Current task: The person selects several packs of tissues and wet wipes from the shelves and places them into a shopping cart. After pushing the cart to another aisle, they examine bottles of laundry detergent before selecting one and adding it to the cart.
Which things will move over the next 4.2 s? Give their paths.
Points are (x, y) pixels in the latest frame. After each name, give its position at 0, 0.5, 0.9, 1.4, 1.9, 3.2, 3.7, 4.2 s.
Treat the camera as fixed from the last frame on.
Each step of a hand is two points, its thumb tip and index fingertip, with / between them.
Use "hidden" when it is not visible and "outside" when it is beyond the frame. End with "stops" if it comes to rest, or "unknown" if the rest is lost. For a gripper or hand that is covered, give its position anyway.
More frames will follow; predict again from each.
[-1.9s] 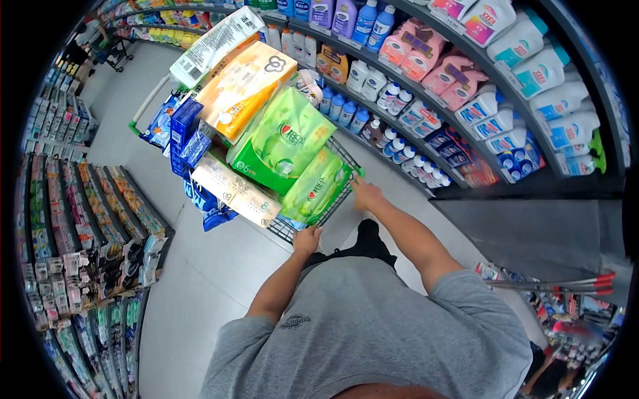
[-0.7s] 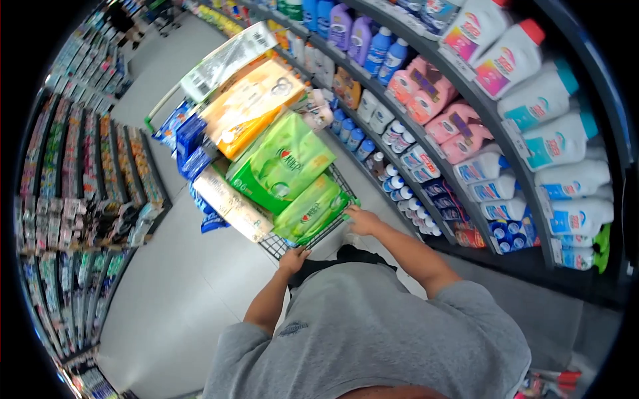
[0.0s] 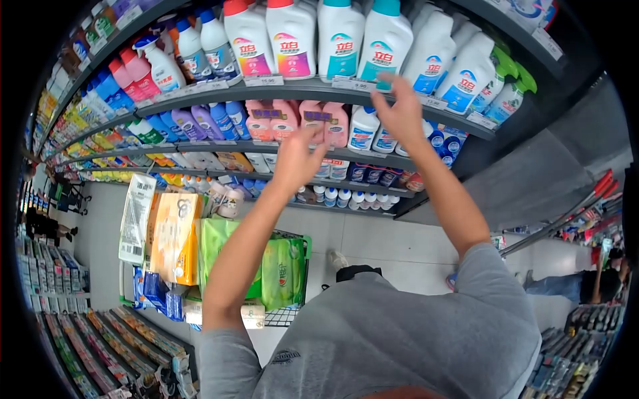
white detergent bottle with teal cap: (384, 45) (380, 47) (382, 48) (386, 55) (277, 175) (274, 296) (269, 300) (270, 302)
left hand: (326, 144)/(320, 129) (386, 37)/(369, 19) (387, 39)/(373, 16) (403, 15)/outside (272, 208)/(246, 181) (267, 307)/(253, 307) (266, 318)/(259, 316) (284, 294)/(280, 292)
right hand: (376, 94)/(382, 76) (395, 44)/(406, 19) (398, 43)/(403, 16) (420, 25)/outside (277, 196)/(261, 167) (264, 296)/(250, 291) (266, 303)/(247, 294) (293, 282)/(287, 275)

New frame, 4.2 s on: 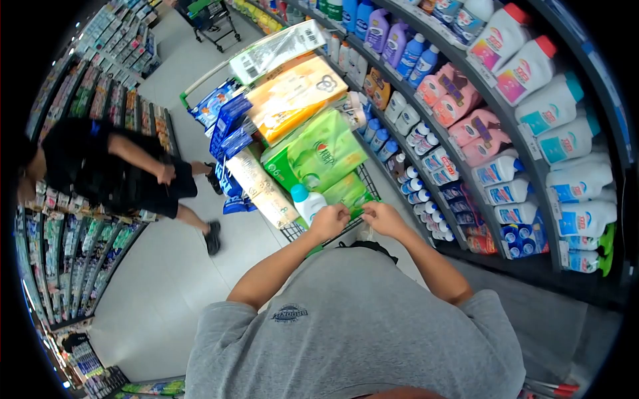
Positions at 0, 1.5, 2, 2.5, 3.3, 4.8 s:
white detergent bottle with teal cap: (312, 206) (312, 206) (312, 206) (313, 213) (324, 218) (569, 147)
left hand: (347, 218)/(344, 215) (575, 110)/(574, 91) (558, 100)/(561, 93) (329, 220)/(320, 215) (329, 217)/(320, 200) (586, 157)/(587, 135)
right hand: (363, 217)/(362, 209) (570, 118)/(583, 110) (564, 108)/(581, 103) (390, 189)/(391, 175) (335, 220)/(337, 202) (589, 167)/(601, 159)

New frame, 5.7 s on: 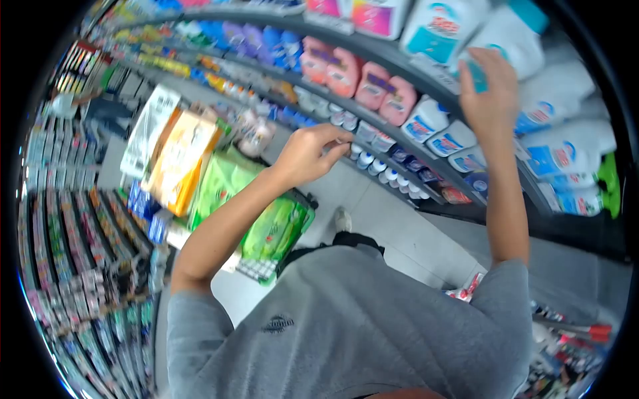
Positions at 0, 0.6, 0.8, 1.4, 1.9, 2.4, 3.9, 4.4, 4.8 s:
shopping cart loaded with tissue packs: (210, 190) (210, 190) (210, 190) (217, 201) (219, 204) (218, 198) (184, 217) (165, 229) (148, 232)
left hand: (343, 149)/(347, 139) (242, 236)/(241, 231) (239, 241)/(238, 237) (149, 252)/(149, 250) (130, 213)/(124, 202) (134, 206)/(135, 194) (152, 289)/(144, 280) (137, 331)/(140, 328) (106, 252)/(108, 249)
right hand: (464, 65)/(474, 52) (382, 68)/(387, 59) (287, 186)/(288, 174) (276, 270)/(275, 259) (266, 280)/(269, 276) (263, 281)/(266, 277) (157, 316)/(159, 311) (136, 295)/(138, 287) (138, 301)/(140, 296)

